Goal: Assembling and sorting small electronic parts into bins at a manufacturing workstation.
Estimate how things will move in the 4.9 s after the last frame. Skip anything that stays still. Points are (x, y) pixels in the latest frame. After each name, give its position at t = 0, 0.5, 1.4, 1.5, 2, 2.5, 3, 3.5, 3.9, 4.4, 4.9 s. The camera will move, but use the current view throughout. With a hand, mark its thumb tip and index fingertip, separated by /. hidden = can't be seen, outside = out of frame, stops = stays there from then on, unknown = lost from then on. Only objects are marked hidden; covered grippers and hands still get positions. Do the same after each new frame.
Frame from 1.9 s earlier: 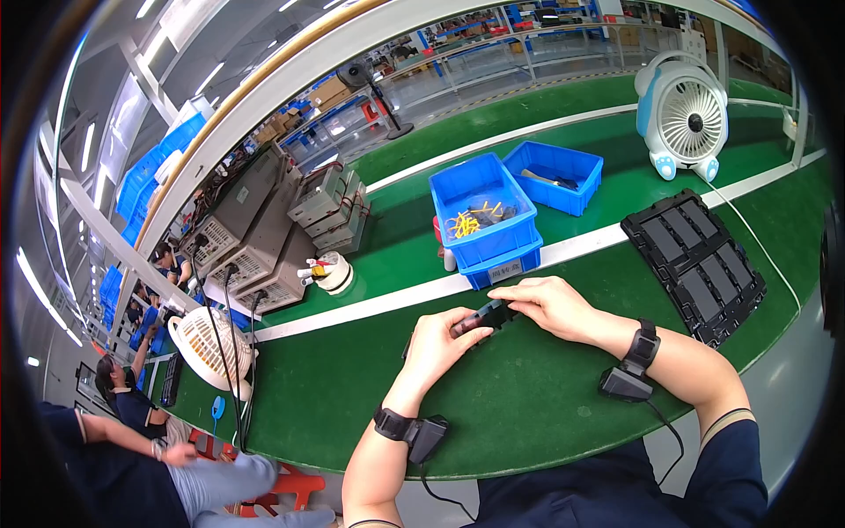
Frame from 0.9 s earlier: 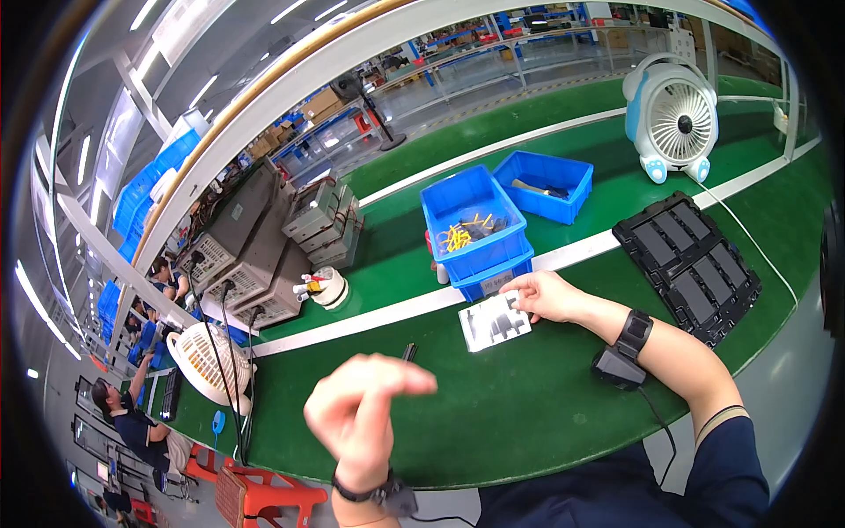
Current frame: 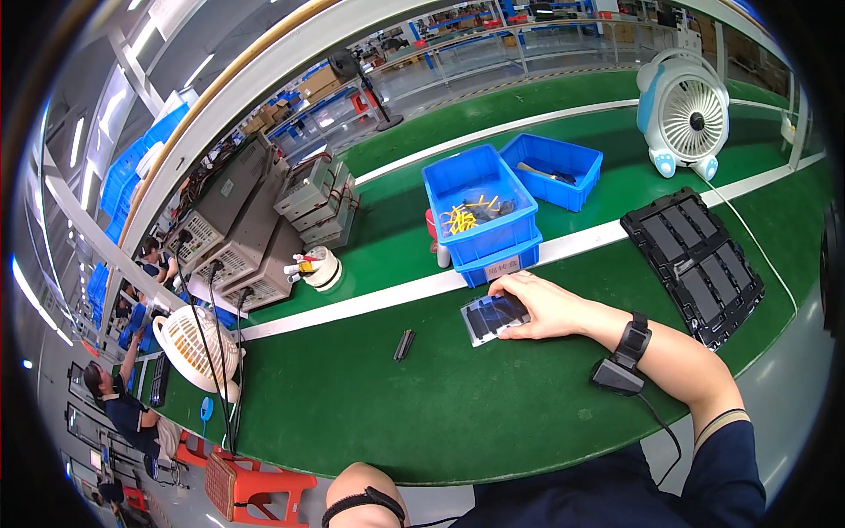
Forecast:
clear sheet with black strips: (494, 317) (494, 312) (499, 307) (499, 307) (499, 307) (507, 306) (508, 307) (508, 296) (487, 298) (486, 314) (491, 315)
right hand: (504, 339)/(497, 296) (504, 332)/(498, 291) (549, 320)/(536, 293) (550, 325)/(538, 300) (557, 323)/(542, 307) (561, 318)/(548, 307) (567, 297)/(561, 291) (564, 299)/(554, 296) (522, 310)/(512, 260) (506, 316)/(492, 271) (509, 307)/(502, 297)

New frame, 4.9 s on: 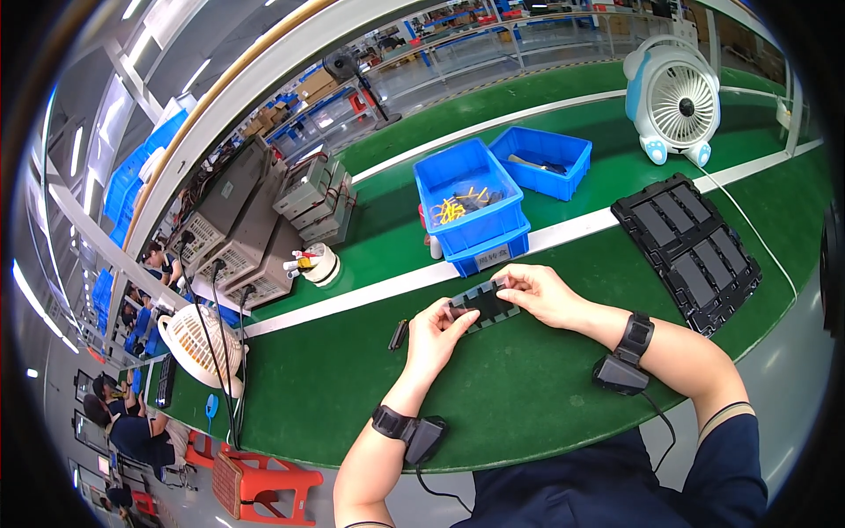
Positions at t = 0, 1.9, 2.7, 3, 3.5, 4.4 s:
right hand: (500, 297)/(493, 287) (494, 339)/(498, 335) (483, 396)/(489, 390) (481, 403)/(488, 398) (496, 339)/(484, 342) unknown

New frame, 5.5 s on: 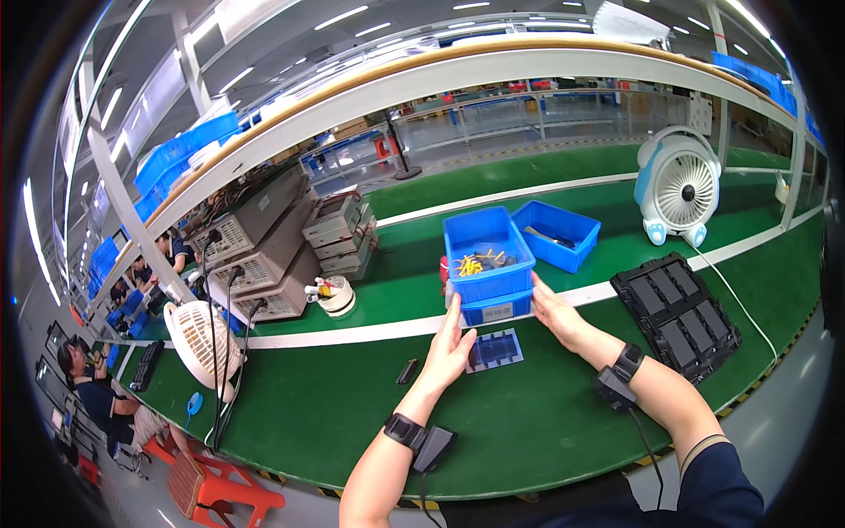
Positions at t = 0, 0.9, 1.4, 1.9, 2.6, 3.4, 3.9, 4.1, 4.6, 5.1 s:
shallow blue plastic bin: (556, 235) (556, 235) (560, 233) (580, 179) (404, 232) (432, 182) (452, 260) (476, 278) (468, 285) (512, 292)
wooden-handled brush: (545, 236) (545, 236) (548, 238) (558, 183) (384, 268) (466, 267) stops
clump of small black strips: hidden hidden hidden (596, 199) (428, 248) (459, 261) (478, 269) (515, 289) (540, 277) (506, 332)
small teal and white part: hidden hidden hidden (545, 186) hidden hidden hidden hidden (510, 345) hidden
left hand: (473, 336)/(455, 293) (442, 336)/(416, 302) (454, 341)/(440, 310) (453, 338)/(443, 316) (416, 294)/(375, 269) (453, 244)/(409, 214) (458, 327)/(424, 294) (490, 353)/(446, 314) (485, 359)/(439, 323) (513, 370)/(473, 322)
right hand: (535, 286)/(528, 271) (544, 288)/(556, 263) (570, 277)/(577, 267) (584, 251)/(587, 248) (506, 331)/(516, 285) (513, 320)/(520, 293) (519, 313)/(538, 277) (514, 314)/(528, 285) (543, 290)/(549, 268) (506, 345)/(499, 323)

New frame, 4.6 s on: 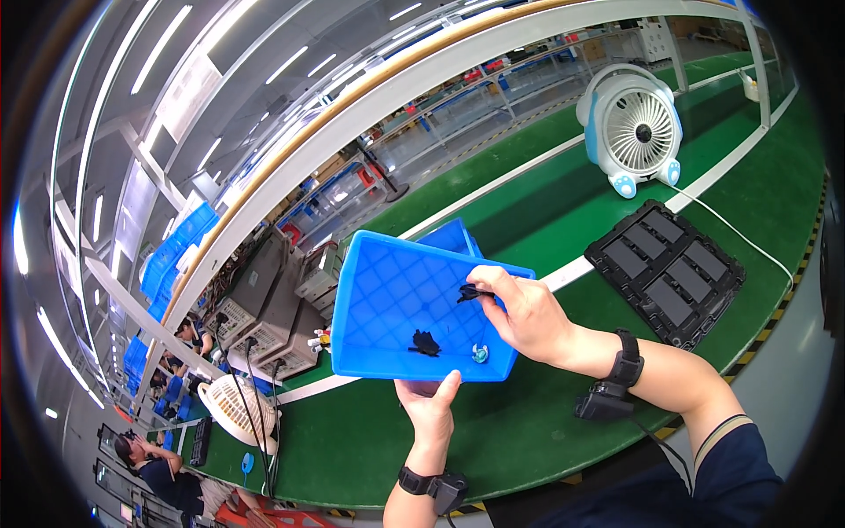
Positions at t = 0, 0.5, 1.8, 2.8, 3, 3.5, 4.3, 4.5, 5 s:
shallow blue plastic bin: (425, 309) (465, 305) (332, 317) (369, 313) (362, 309) (337, 313) (343, 309) (347, 309) (353, 312)
clump of small black strips: (471, 292) (461, 347) (464, 235) hidden hidden (451, 281) (451, 281) (451, 281) hidden
small teal and white part: (481, 352) hidden (386, 343) (415, 350) (412, 345) (391, 342) (397, 342) stops
left hand: (457, 372)/(411, 348) (484, 377)/(439, 340) (368, 352)/(337, 352) (400, 359)/(357, 348) (392, 352)/(355, 342) (363, 348)/(338, 349) (368, 349)/(343, 347) (373, 349)/(346, 347) (385, 354)/(349, 344)
right hand: (486, 299)/(478, 280) (470, 356)/(456, 339) (482, 243)/(471, 233) (471, 280)/(454, 271) (461, 279)/(441, 252) (519, 436)/(516, 435) (471, 247)/(469, 243) (471, 264)/(467, 260) (431, 329)/(434, 318)

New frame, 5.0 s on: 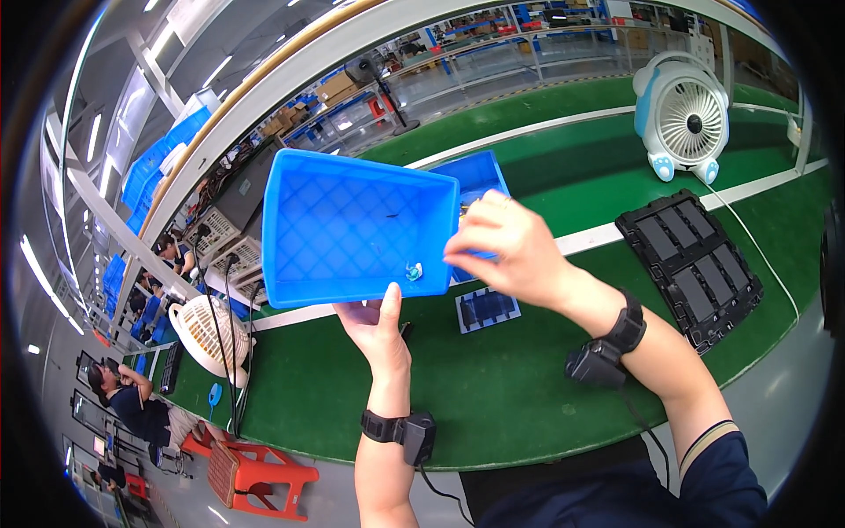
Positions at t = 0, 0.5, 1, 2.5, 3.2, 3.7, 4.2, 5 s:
shallow blue plastic bin: (360, 228) (408, 223) (367, 225) (564, 211) (554, 206) stops
small teal and white part: (415, 272) (447, 267) (473, 214) hidden hidden hidden hidden hidden
left hand: (391, 285)/(348, 268) (442, 294)/(383, 267) (395, 282)/(354, 269) (468, 301)/(445, 257) (470, 301)/(450, 259) (463, 305)/(457, 318) (693, 374)/(679, 372) (652, 351)/(636, 359)
right hand: (456, 262)/(462, 250) (458, 277)/(451, 267) (485, 209)/(481, 198) (596, 198)/(599, 186) (566, 247)/(569, 199) (431, 328)/(432, 307) (401, 357)/(404, 340) (468, 360)/(461, 349)

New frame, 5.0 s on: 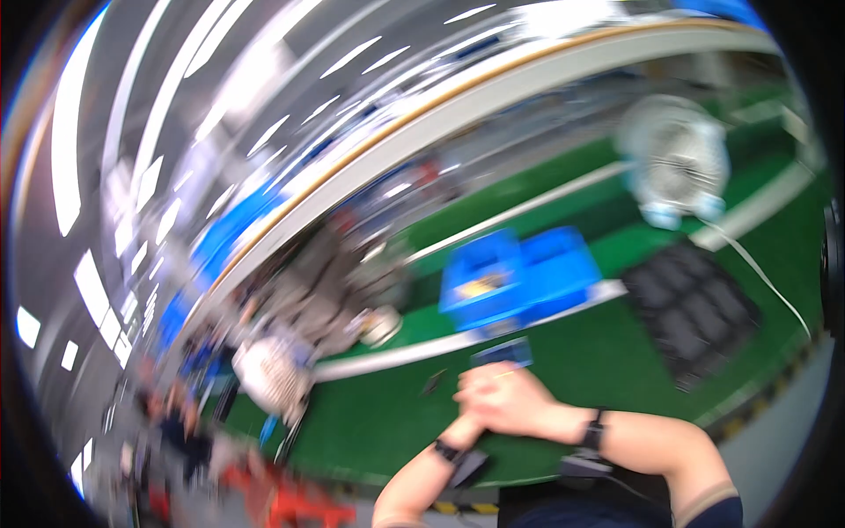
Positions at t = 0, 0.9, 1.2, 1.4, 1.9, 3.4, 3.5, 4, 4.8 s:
left hand: (635, 391)/(621, 400) (505, 374)/(489, 391) (501, 376)/(486, 394) (497, 371)/(483, 388) (434, 390)/(432, 402) (452, 433)/(444, 450) (451, 434)/(442, 449) (477, 446)/(466, 431) (491, 483)/(487, 426)
right hand: (476, 406)/(470, 397) (485, 459)/(458, 457) (479, 447)/(465, 445) (484, 425)/(476, 421) (508, 395)/(522, 399) (486, 437)/(499, 428) (484, 437)/(497, 428) (481, 437)/(487, 426) (474, 470)/(441, 454)

